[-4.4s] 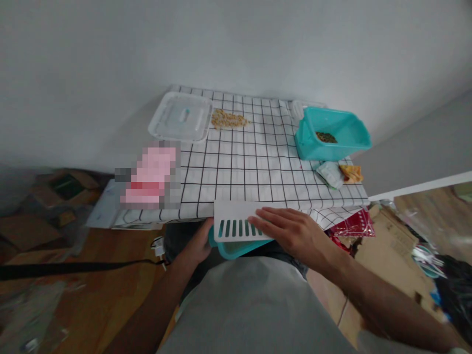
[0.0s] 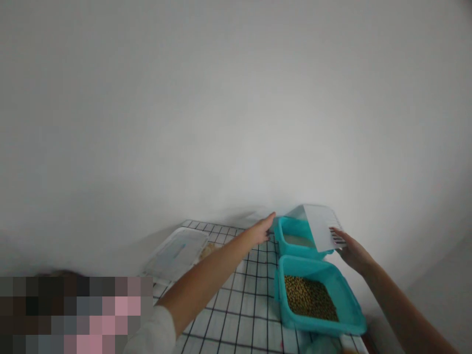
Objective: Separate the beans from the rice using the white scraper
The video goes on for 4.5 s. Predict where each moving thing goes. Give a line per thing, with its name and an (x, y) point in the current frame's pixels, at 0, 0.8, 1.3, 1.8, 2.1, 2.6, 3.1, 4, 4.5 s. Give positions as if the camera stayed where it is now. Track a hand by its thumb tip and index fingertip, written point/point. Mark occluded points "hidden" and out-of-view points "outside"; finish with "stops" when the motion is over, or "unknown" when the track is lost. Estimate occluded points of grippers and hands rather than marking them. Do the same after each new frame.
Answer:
white slotted scraper: (323, 227) (222, 230) (224, 234) (216, 256) (221, 269) (214, 259) (213, 277) (225, 294) (234, 262)
pile of mixed beans and rice: (211, 251) (211, 251) (211, 251) (214, 264) (208, 280) (219, 280) (219, 290) (219, 314) (219, 303)
right hand: (335, 232)/(333, 229) (228, 233)/(229, 226) (231, 237)/(232, 231) (224, 259)/(223, 250) (234, 270)/(232, 261) (218, 265)/(216, 255) (225, 278)/(220, 268) (247, 284)/(236, 279) (245, 269)/(246, 259)

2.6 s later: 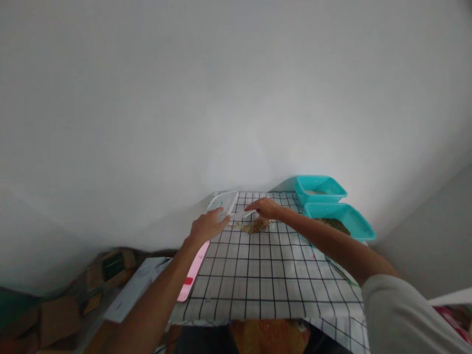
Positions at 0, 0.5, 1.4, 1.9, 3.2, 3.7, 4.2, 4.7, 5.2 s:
white slotted scraper: (249, 213) (251, 225) (264, 233) (264, 214) (262, 207) (270, 214) (275, 225) (277, 229) (266, 232)
pile of mixed beans and rice: (256, 226) (259, 231) (265, 242) (264, 235) stops
left hand: (228, 216)/(223, 209) (231, 220)/(224, 211) (234, 229)/(225, 218) (234, 229)/(225, 219) unknown
right hand: (253, 217)/(248, 211) (260, 224)/(255, 219) (279, 225)/(269, 223) (275, 217)/(273, 211) (271, 215)/(270, 208) (281, 221)/(278, 215) (283, 232)/(277, 224) (284, 237)/(278, 227) (280, 244)/(275, 237)

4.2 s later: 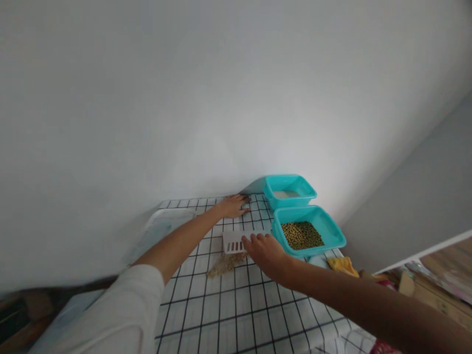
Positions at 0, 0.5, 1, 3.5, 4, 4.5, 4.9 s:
white slotted scraper: (243, 242) (246, 246) (231, 255) (251, 274) (245, 286) (257, 307) (253, 317)
teal tub of beans: (307, 232) (307, 232) (307, 232) hidden outside outside outside
pile of mixed beans and rice: (227, 264) (227, 264) (227, 264) (238, 286) (233, 275) stops
left hand: (250, 210)/(253, 200) (264, 215)/(267, 203) (245, 210)/(247, 205) unknown
right hand: (253, 250)/(245, 239) (254, 256)/(247, 243) (249, 269)/(243, 259) (269, 277)/(262, 268) (266, 291)/(257, 279) (269, 313)/(259, 299) (275, 329)/(263, 312)

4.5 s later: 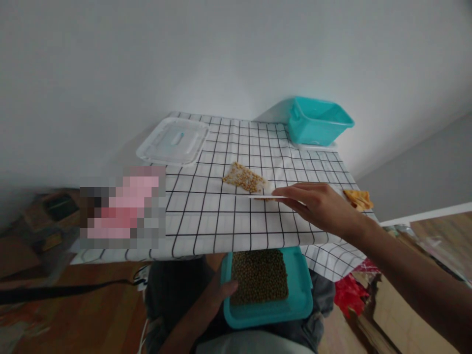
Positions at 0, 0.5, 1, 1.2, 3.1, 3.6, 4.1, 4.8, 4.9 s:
white slotted scraper: (271, 199) (267, 206) (262, 230) (266, 260) (249, 190) (253, 204) (261, 223) (281, 219) (281, 216)
right hand: (284, 203)/(274, 194) (288, 215)/(276, 204) (293, 246)/(276, 234) (301, 284)/(277, 267) (269, 197)/(260, 189) (278, 213)/(266, 203) (291, 234)/(274, 221) (311, 237)/(294, 224) (311, 230)/(295, 220)

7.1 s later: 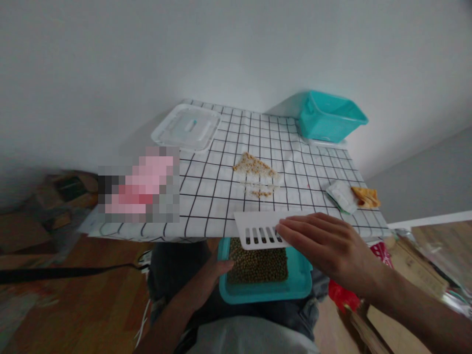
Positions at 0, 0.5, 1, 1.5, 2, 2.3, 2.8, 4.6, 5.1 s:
white slotted scraper: (267, 230) (280, 224) (281, 197) (274, 205) (276, 215) (279, 212) (277, 239) (260, 149) (270, 174)
left hand: (235, 261)/(243, 239) (234, 259)/(244, 240) (235, 259)/(243, 242) (235, 259)/(243, 239) (236, 259)/(244, 241) (234, 259)/(241, 239) (237, 258)/(245, 240) (225, 263)/(237, 244) (229, 259)/(240, 243)
right hand: (299, 249)/(280, 234) (310, 240)/(295, 225) (306, 213)/(295, 201) (301, 220)/(288, 207) (306, 230)/(290, 218) (308, 227)/(294, 214) (315, 256)/(295, 242) (270, 151)/(266, 153) (289, 182)/(280, 175)

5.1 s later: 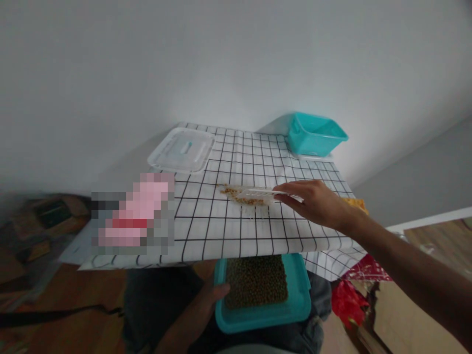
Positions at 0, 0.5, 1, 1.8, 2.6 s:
white slotted scraper: (264, 193) (265, 204) (268, 233) (276, 253) (283, 229)
right hand: (282, 200)/(273, 193) (288, 214)/(278, 205) (295, 241)/(280, 233) (311, 264)/(292, 252) (304, 240)/(292, 230)

